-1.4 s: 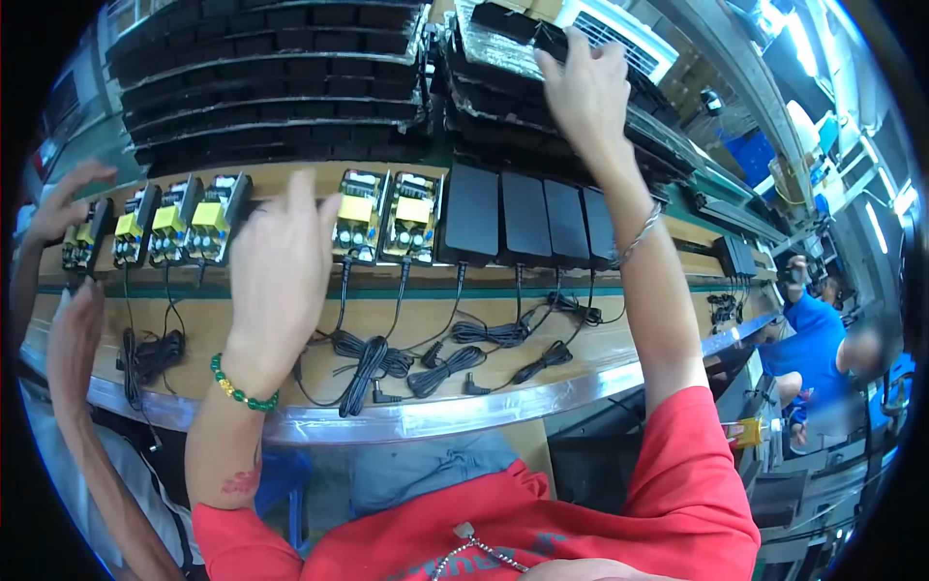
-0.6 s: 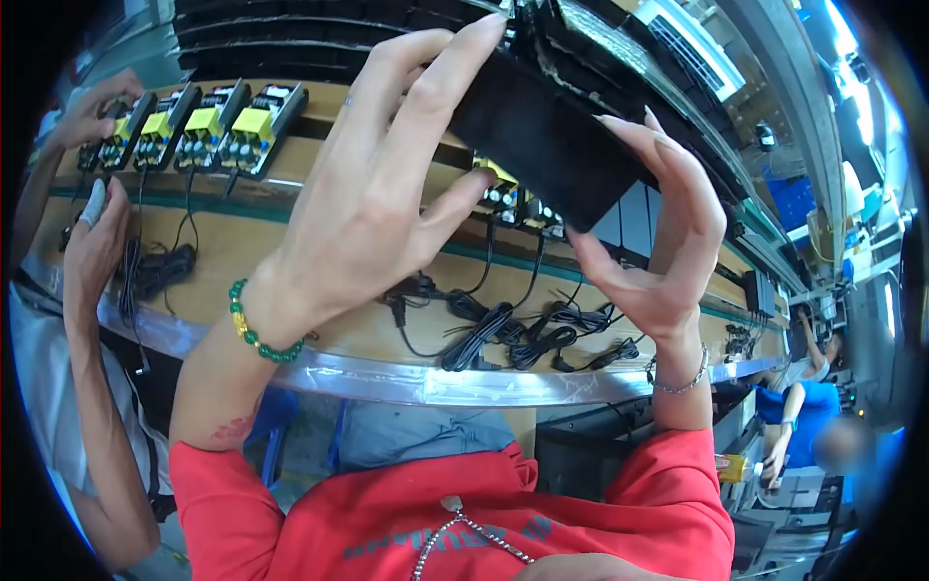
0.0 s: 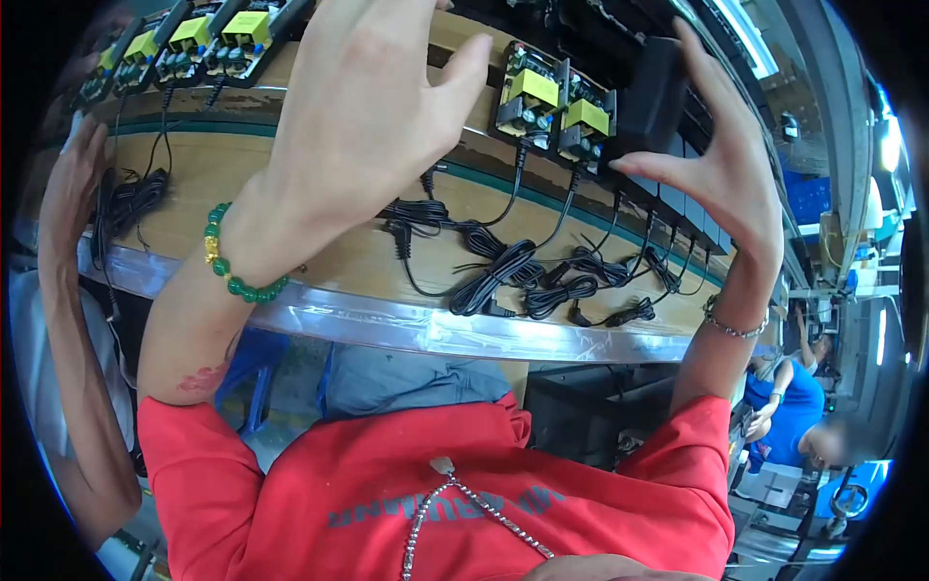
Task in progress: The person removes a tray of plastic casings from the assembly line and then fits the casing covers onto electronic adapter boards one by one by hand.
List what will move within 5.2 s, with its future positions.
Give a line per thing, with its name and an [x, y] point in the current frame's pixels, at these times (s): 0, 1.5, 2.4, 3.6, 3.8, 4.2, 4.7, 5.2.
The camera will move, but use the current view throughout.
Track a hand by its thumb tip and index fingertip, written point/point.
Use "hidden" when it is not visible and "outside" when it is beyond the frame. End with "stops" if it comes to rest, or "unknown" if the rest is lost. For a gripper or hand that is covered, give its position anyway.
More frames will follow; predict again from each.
black plastic casing cover: [650, 102] [588, 115] [612, 123] [612, 123] [612, 123] [612, 123] [612, 123] hidden
black plastic casing cover: hidden hidden [734, 50] [559, 94] stops
black plastic casing cover: hidden hidden hidden hidden hidden [737, 11] [758, 56] [709, 163]
adapter board with cable: [192, 39] [192, 39] [423, 39] [440, 43] [443, 44] [425, 56] [589, 125] [589, 125]
left hand: [465, 36]/outside [457, 42]/[485, 8] [467, 59]/[441, 33] [470, 81]/[448, 15] [458, 67]/[447, 15] [417, 24]/[419, 8] [522, 141]/[546, 106] [504, 123]/[528, 90]
right hand: [629, 160]/[670, 27] [580, 198]/[577, 44] [723, 55]/[746, 66] [555, 153]/[550, 34] [567, 108]/[568, 11] [706, 13]/[745, 20] [737, 87]/[764, 82] [705, 191]/[692, 133]

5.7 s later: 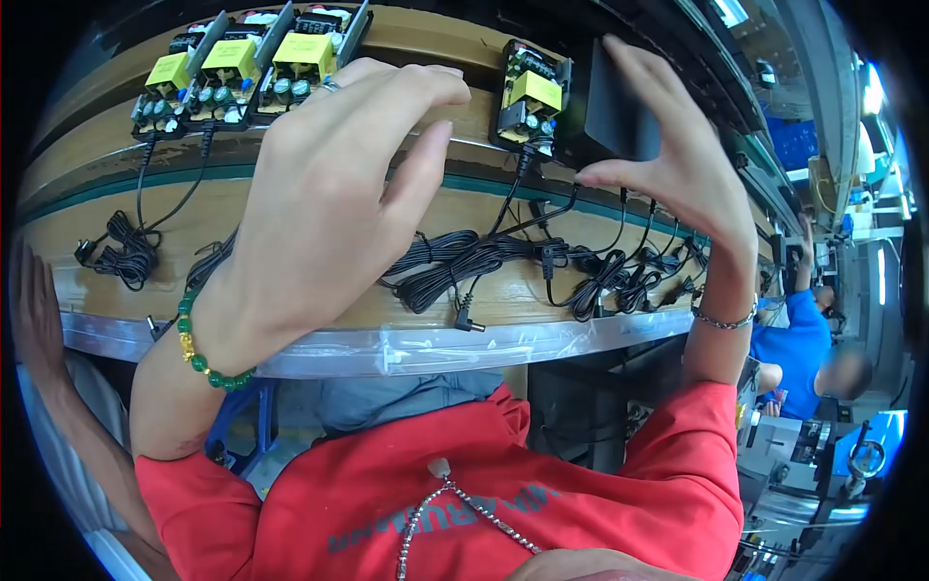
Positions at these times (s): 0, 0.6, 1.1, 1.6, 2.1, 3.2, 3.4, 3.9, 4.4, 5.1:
black plastic casing cover: [607, 105] [604, 120] [607, 121] [608, 113] [608, 112] [638, 134] stops
black plastic casing cover: hidden hidden hidden hidden hidden [738, 38] [734, 32] [619, 104] [607, 118] [612, 114]
adapter board with cable: [171, 77] [171, 77] [171, 77] [171, 77] [171, 77] [372, 55] [398, 58] [398, 63] stops
left hand: [422, 126]/[452, 93] [408, 127]/[446, 96] [402, 125]/[444, 95] [404, 126]/[442, 102] [424, 128]/[450, 104] [324, 61]/[338, 31] [358, 86]/[374, 43] stops
right hand: [588, 172]/[610, 32] [589, 208]/[588, 63] [608, 152]/[618, 54] [603, 172]/[597, 53] [605, 173]/[598, 48] [736, 62]/[749, 61] [733, 75]/[752, 64] [638, 193]/[602, 137] [592, 178]/[588, 47] [583, 178]/[599, 51]

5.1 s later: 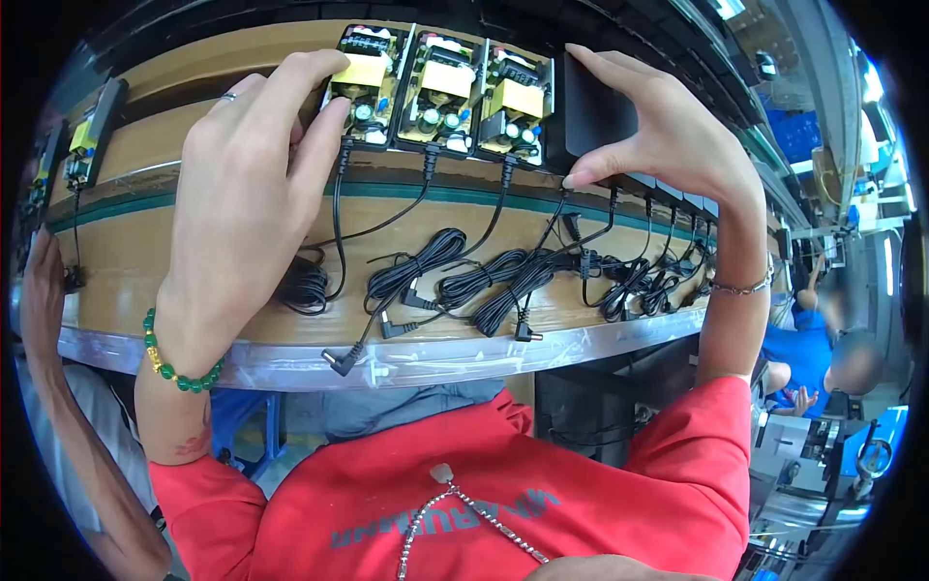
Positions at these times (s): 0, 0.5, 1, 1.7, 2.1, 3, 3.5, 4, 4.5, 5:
black plastic casing cover: hidden hidden [734, 36] [721, 20] [525, 88] [537, 98] stops
black plastic casing cover: hidden hidden hidden hidden hidden hidden hidden hidden outside [739, 32]
adapter board with cable: [363, 81] [370, 71] [368, 72] [363, 72] [365, 80] [362, 87] [376, 76] [382, 78] [545, 106] [545, 106]
adapter board with cable: [90, 135] [90, 135] [90, 135] [90, 135] [90, 135] [90, 135] [90, 135] [90, 135] [217, 90] [469, 90]
adapter board with cable: hidden hidden hidden hidden hidden hidden hidden hidden [185, 102] [375, 80]
left hand: [326, 110]/[335, 64] [329, 103]/[331, 60] [338, 117]/[342, 58] [334, 116]/[332, 63] [337, 109]/[342, 59] [349, 122]/[342, 68] [349, 122]/[347, 63] [316, 74]/[285, 37] [152, 49]/[131, 65] [326, 97]/[337, 60]
right hand: [570, 182]/[583, 48] [631, 81]/[641, 17] [737, 54]/[778, 49] [714, 63]/[806, 11] [500, 1]/[540, 19] [544, 129]/outside outside outside outside [736, 85]/[791, 44]

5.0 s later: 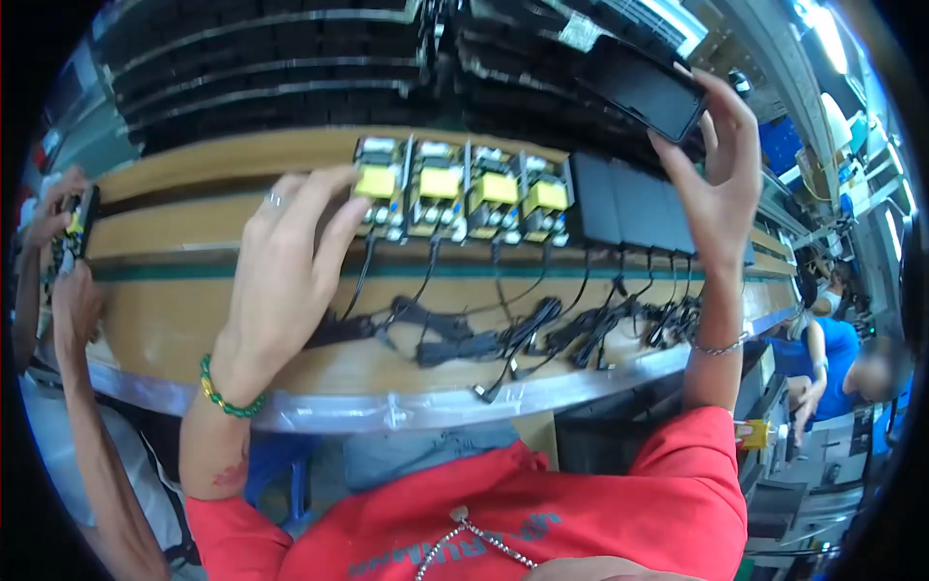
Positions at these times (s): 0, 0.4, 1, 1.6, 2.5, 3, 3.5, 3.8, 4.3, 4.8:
black plastic casing cover: [642, 90] [563, 194] [560, 206] stops
black plastic casing cover: hidden hidden hidden [520, 2] [507, 204] [513, 184] [513, 192] stops
black plastic casing cover: hidden hidden hidden hidden hidden hidden hidden hidden outside [594, 47]
left hand: [343, 205]/[348, 176] [368, 223]/[366, 183] [369, 222]/[368, 178] [361, 225]/[359, 179] [361, 221]/[361, 174] [363, 226]/[362, 179] [362, 221]/[363, 175] [358, 221]/[351, 179] [367, 230]/[363, 187] [367, 238]/[364, 186]
right hand: [659, 134]/[699, 75] [551, 186]/[576, 139] [578, 225]/[556, 132] [499, 26]/outside [490, 153]/[522, 116] [509, 233]/[505, 129] [512, 217]/[472, 118] [384, 109]/[401, 56] [562, 6]/outside [599, 86]/[647, 57]

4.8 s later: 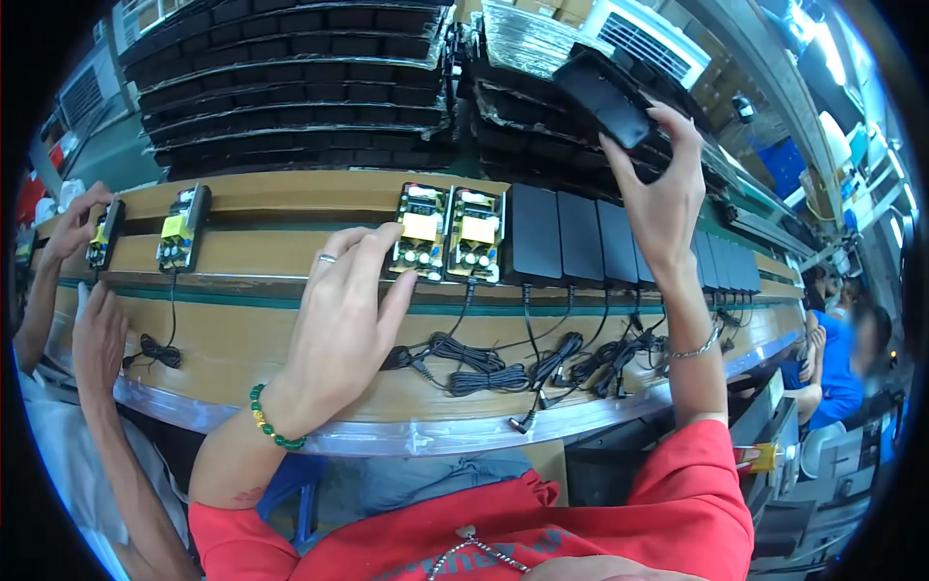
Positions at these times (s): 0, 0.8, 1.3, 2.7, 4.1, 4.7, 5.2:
black plastic casing cover: [605, 99] [500, 228] [501, 210] [594, 243] stops
black plastic casing cover: hidden hidden hidden [639, 142] [548, 235] stops
adapter board with cable: [421, 229] [416, 234] [416, 234] [529, 249] hidden hidden hidden
adapter board with cable: [103, 234] [103, 234] [103, 234] [438, 232] stops
left hand: [399, 278]/[398, 231] [395, 268]/[389, 224] [399, 272]/[396, 228] [387, 286]/[401, 244] [383, 275]/[403, 237] [387, 280]/[402, 242] [380, 273]/[400, 249]
right hand: [609, 136]/[653, 108] [472, 211]/[486, 159] [476, 281]/[479, 165] [689, 158]/[678, 92] [560, 280]/[536, 170] [555, 136]/[548, 108] [630, 75]/[645, 70]

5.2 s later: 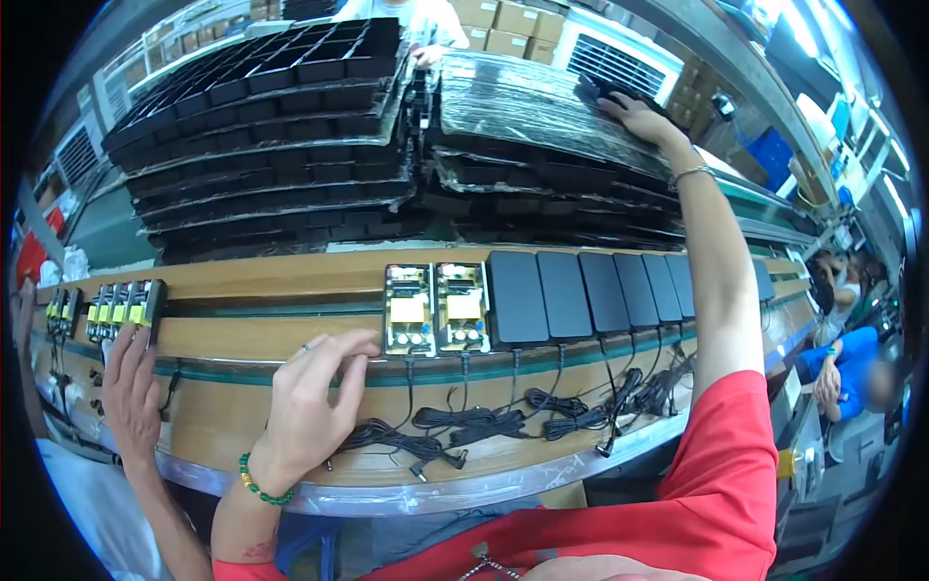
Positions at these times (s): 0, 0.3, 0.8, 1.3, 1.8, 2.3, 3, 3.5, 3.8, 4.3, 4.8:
black plastic casing cover: [602, 92] [596, 116] [616, 141] [520, 258] [461, 304] [467, 297] [469, 300] [468, 302] [468, 302] hidden hidden
black plastic casing cover: hidden [551, 103] [551, 103] hidden hidden hidden hidden [526, 114] [530, 141] [446, 274] [438, 268]
left hand: [355, 357]/[369, 335] [360, 363]/[374, 338] [359, 363]/[375, 340] [361, 364]/[372, 340] [362, 364]/[367, 341] [363, 364]/[371, 342] [364, 370]/[375, 343] [369, 372]/[380, 348] [365, 374]/[376, 349] [324, 343]/[331, 315] [322, 346]/[330, 319]
right hand: [597, 103]/[613, 93] [580, 130]/[592, 99] [609, 184]/[652, 151] [566, 304]/[500, 260] [478, 347]/[428, 244] [474, 353]/[453, 239] [470, 353]/[451, 239] [507, 152]/[568, 112] [535, 188]/[571, 120] [377, 257]/[408, 226] [412, 343]/[401, 226]

